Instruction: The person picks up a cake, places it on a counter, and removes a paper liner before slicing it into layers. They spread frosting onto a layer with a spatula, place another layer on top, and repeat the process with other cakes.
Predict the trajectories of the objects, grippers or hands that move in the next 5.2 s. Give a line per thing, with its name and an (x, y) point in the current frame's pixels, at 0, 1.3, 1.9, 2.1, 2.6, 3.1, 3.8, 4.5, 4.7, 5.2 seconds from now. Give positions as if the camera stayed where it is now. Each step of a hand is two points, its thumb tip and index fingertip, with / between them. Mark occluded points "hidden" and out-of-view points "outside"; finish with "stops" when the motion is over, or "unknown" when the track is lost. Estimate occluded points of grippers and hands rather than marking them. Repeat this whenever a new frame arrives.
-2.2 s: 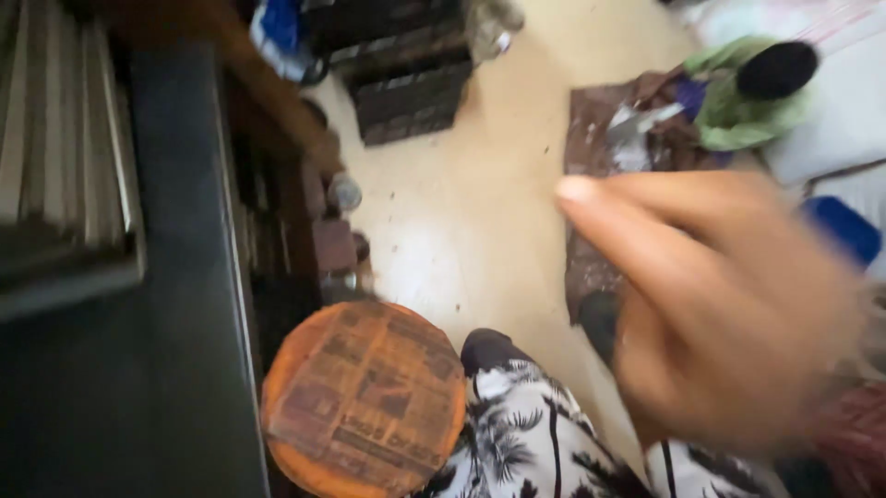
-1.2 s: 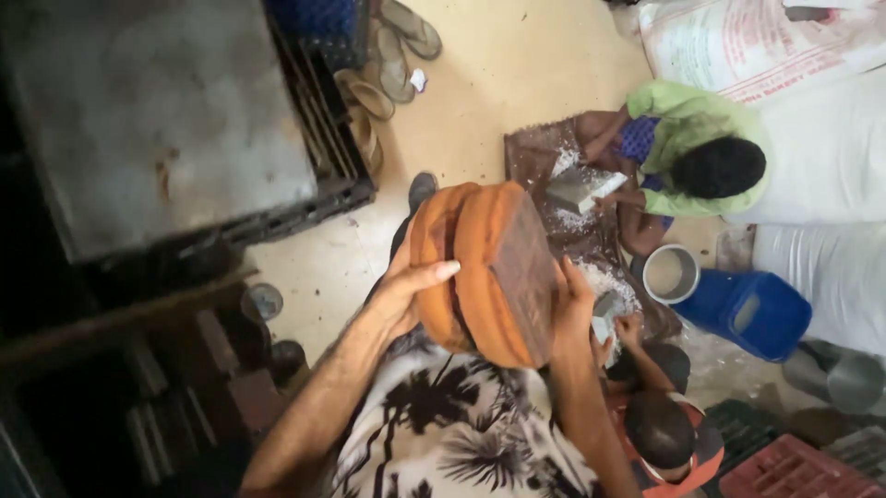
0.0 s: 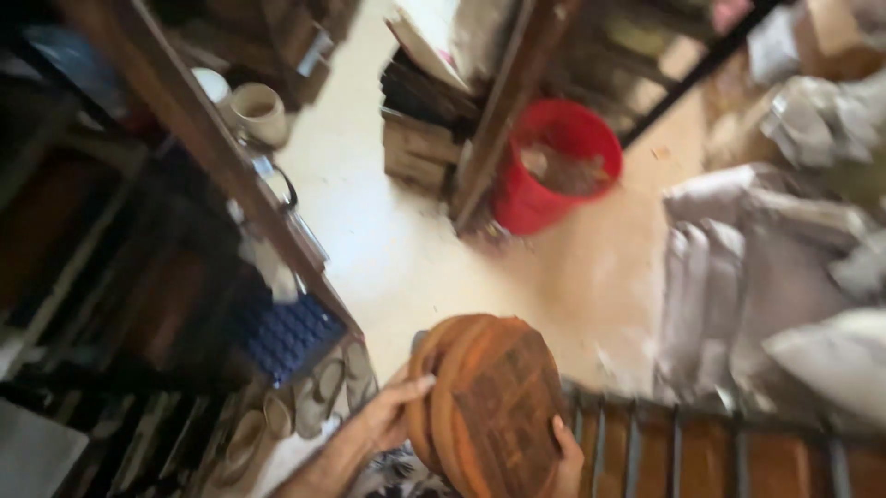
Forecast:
small stack of round sponge cakes: (501, 404) outside outside outside outside outside outside outside outside outside
single round sponge cake: (426, 380) hidden outside outside hidden hidden hidden hidden hidden hidden
brown printed paper liner: (509, 412) (324, 34) outside outside outside outside outside outside outside outside
left hand: (426, 383)/(449, 350) (260, 35)/(264, 35) outside outside outside outside outside outside outside outside
right hand: (556, 418)/(527, 397) outside outside outside outside outside outside outside outside outside

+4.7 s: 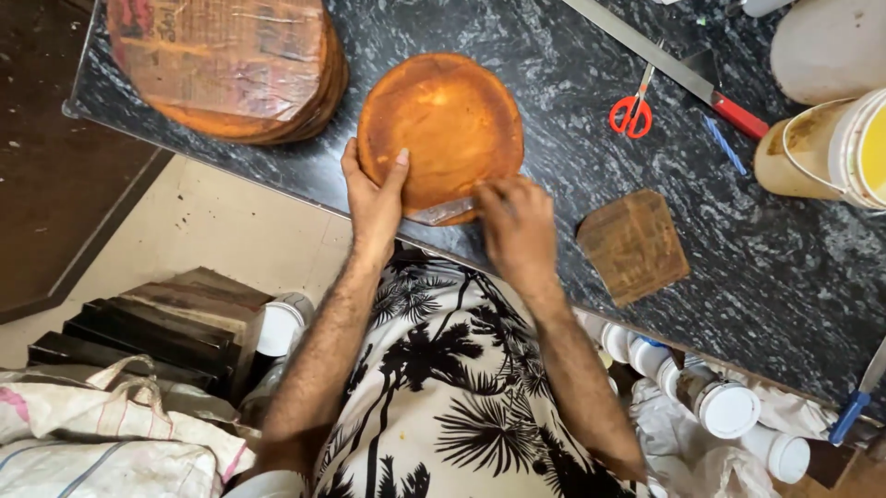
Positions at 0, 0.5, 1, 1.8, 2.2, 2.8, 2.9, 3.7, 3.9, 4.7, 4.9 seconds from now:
small stack of round sponge cakes: (442, 137) (436, 141) (448, 143) (554, 19) (525, 30) stops
single round sponge cake: hidden hidden hidden (450, 144) (441, 138) (536, 181) (538, 179) (526, 182) (500, 165) (468, 202) (477, 203)
reddish-brown torn paper liner: hidden hidden hidden (452, 152) (443, 146) (474, 172) (479, 176) (525, 213) (502, 201) (436, 256) (423, 271)
left hand: (404, 157)/(357, 139) (401, 154)/(359, 137) (420, 145)/(388, 130) outside (411, 79)/(377, 47) (535, 206)/(514, 135) (536, 205)/(519, 138) (515, 250)/(514, 142) (491, 186)/(469, 119) (450, 241)/(443, 175) (467, 246)/(469, 172)
right hand: (487, 215)/(482, 191) (477, 213)/(473, 197) (518, 290)/(499, 273) (580, 248)/(624, 234) (611, 255)/(619, 242) (549, 196)/(547, 176) (545, 206)/(545, 188) (544, 251)/(546, 236) (548, 249)/(553, 242) (538, 205)/(537, 188) (517, 215)/(519, 202)

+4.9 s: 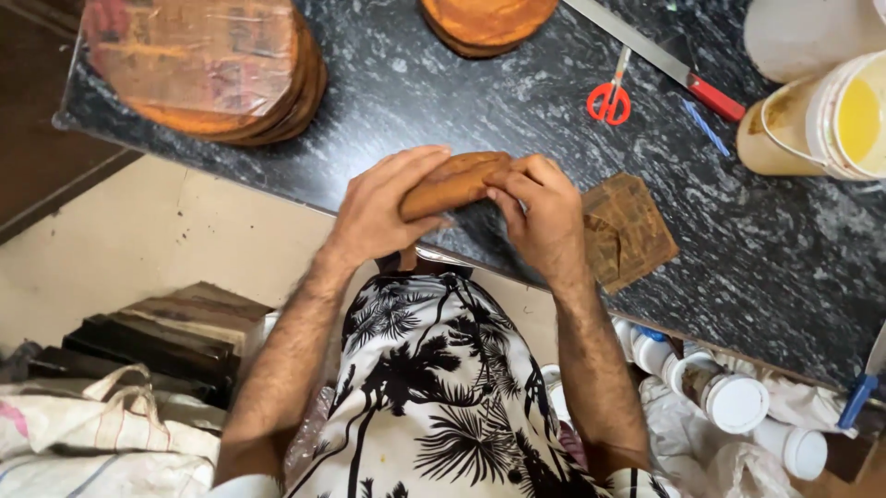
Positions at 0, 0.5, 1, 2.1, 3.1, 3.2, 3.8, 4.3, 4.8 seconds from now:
single round sponge cake: (454, 184) (457, 181) (416, 148) (450, 133) stops
reddish-brown torn paper liner: (407, 257) (476, 214) (512, 244) hidden hidden hidden hidden hidden hidden
plastic-wrapped dark cake slabs: hidden hidden hidden (355, 480) (424, 441) (422, 440) (435, 423) (409, 259) (428, 242)
left hand: (447, 228)/(442, 152) (448, 229)/(440, 145) (372, 128)/(373, 99) (429, 423)/(432, 416) (469, 405)/(461, 374) (470, 409)/(465, 384) (503, 422)/(505, 414) (425, 310)/(416, 305) (428, 245)/(419, 237)
right hand: (493, 193)/(494, 179) (484, 201)/(493, 190) (569, 259)/(577, 241) (336, 339)/(330, 337) (459, 376)/(457, 356) (442, 382)/(440, 359) (438, 354)/(428, 331) (492, 246)/(484, 245) (513, 221)/(504, 222)

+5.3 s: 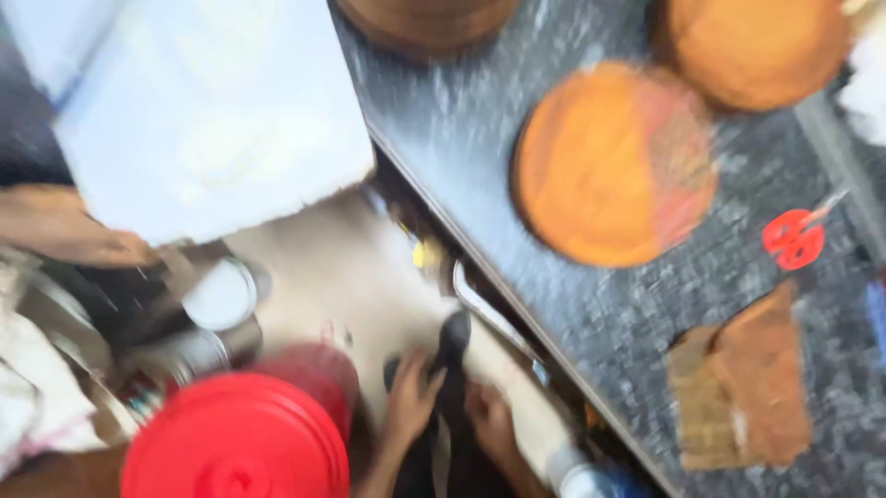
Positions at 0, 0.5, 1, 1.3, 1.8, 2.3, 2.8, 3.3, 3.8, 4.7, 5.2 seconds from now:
single round sponge cake: (616, 163) (616, 163) (616, 163) (616, 163) (616, 163) (616, 163) (615, 194) (668, 238) (736, 326) (716, 318) (716, 318)
large stack of paper-lined cakes: (422, 21) (422, 21) (412, 22) (401, 77) (413, 56) outside outside outside outside stops
brown printed paper liner: (702, 404) (702, 404) (702, 404) (702, 404) (702, 404) (702, 404) (702, 404) (691, 396) outside hidden hidden
reddish-brown torn paper liner: (764, 373) (764, 373) (764, 373) (764, 373) (764, 373) (764, 373) (764, 373) (741, 360) (798, 456) (812, 463) (799, 469)
red scissors: (796, 235) (796, 235) (796, 235) (796, 235) (796, 235) (796, 235) (796, 235) (796, 235) (796, 235) (773, 206) outside
thin blue stick: (876, 311) (876, 311) (876, 311) (876, 311) (876, 311) (876, 311) (876, 311) (876, 311) (876, 311) (754, 226) (881, 261)
left hand: (440, 374)/(422, 353) (338, 269)/(327, 240) outside outside outside outside (565, 145)/(537, 107) (618, 196)/(592, 153) (670, 333)/(635, 278) (607, 301)/(596, 277) (631, 295)/(618, 266)
right hand: (475, 395)/(470, 387) (676, 311)/(659, 273) outside outside outside (820, 415)/(816, 385) outside (671, 424)/(779, 395) (805, 483)/(835, 457) (812, 242)/(833, 229) (780, 417)/(854, 389)

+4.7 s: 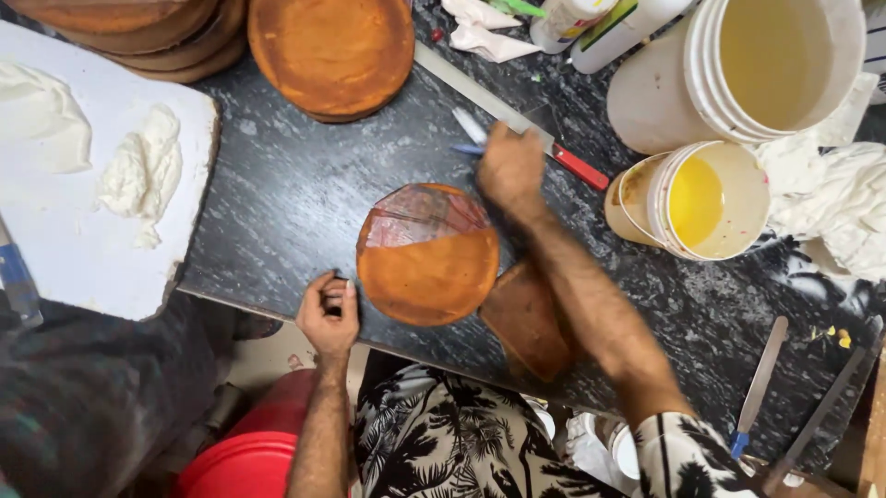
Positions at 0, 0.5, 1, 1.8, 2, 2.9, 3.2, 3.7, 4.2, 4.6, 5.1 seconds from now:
small stack of round sponge cakes: (331, 53) (331, 53) (331, 53) (331, 53) (331, 53) (331, 53) (346, 47) (498, 258) (490, 267) stops
single round sponge cake: (428, 255) (428, 255) (532, 309) (522, 322) (512, 312) (496, 252) (496, 252) hidden hidden hidden hidden
brown printed paper liner: hidden hidden hidden hidden hidden (527, 355) (527, 355) (527, 336) (591, 412) outside outside
reddish-brown torn paper liner: (529, 318) (526, 325) (566, 397) (566, 397) (566, 397) (566, 397) (577, 376) (593, 345) (686, 446) hidden hidden
red scissors: (473, 127) (583, 101) stops
thin blue stick: (468, 149) (565, 139) stops
left hand: (349, 284)/(333, 271) (359, 272)/(339, 258) (510, 340)/(504, 291) (524, 371)/(532, 324) (501, 396)/(507, 301) (346, 130)/(304, 132) (341, 58)/(285, 76) (461, 297)/(424, 271) (494, 409)/(489, 394) (524, 448)/(520, 441) (597, 471)/(586, 449)
right hand: (494, 151)/(502, 135) (519, 291)/(554, 248) (597, 302)/(598, 284) (558, 343)/(563, 333) (543, 344)/(542, 336) (559, 346)/(573, 337) (598, 366)/(608, 348) (516, 366)/(544, 341) (608, 439)/(610, 426) outside outside

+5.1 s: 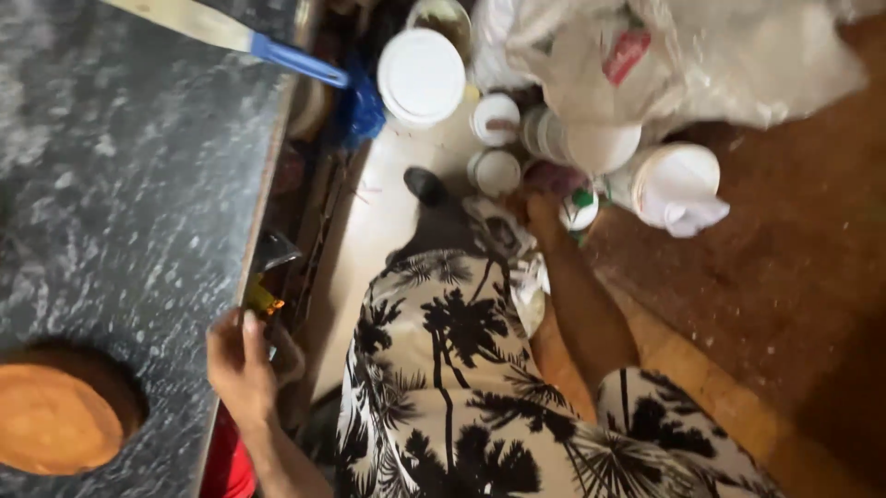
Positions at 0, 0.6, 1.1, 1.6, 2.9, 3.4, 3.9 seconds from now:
brown printed paper liner: (519, 205) (507, 93) hidden hidden hidden hidden hidden
blue-handled spatula: (221, 30) (221, 30) (221, 30) (221, 30) (122, 20) outside (219, 163)
left hand: (249, 323)/(243, 316) (253, 304)/(197, 310) (254, 301)/(202, 311) (258, 287)/(210, 296) outside (14, 369)/outside outside
right hand: (522, 182)/(517, 183) (539, 77)/(520, 82) (493, 129)/(479, 134) (451, 198)/(466, 208) (221, 62)/(185, 28) outside (297, 179)/(287, 160)

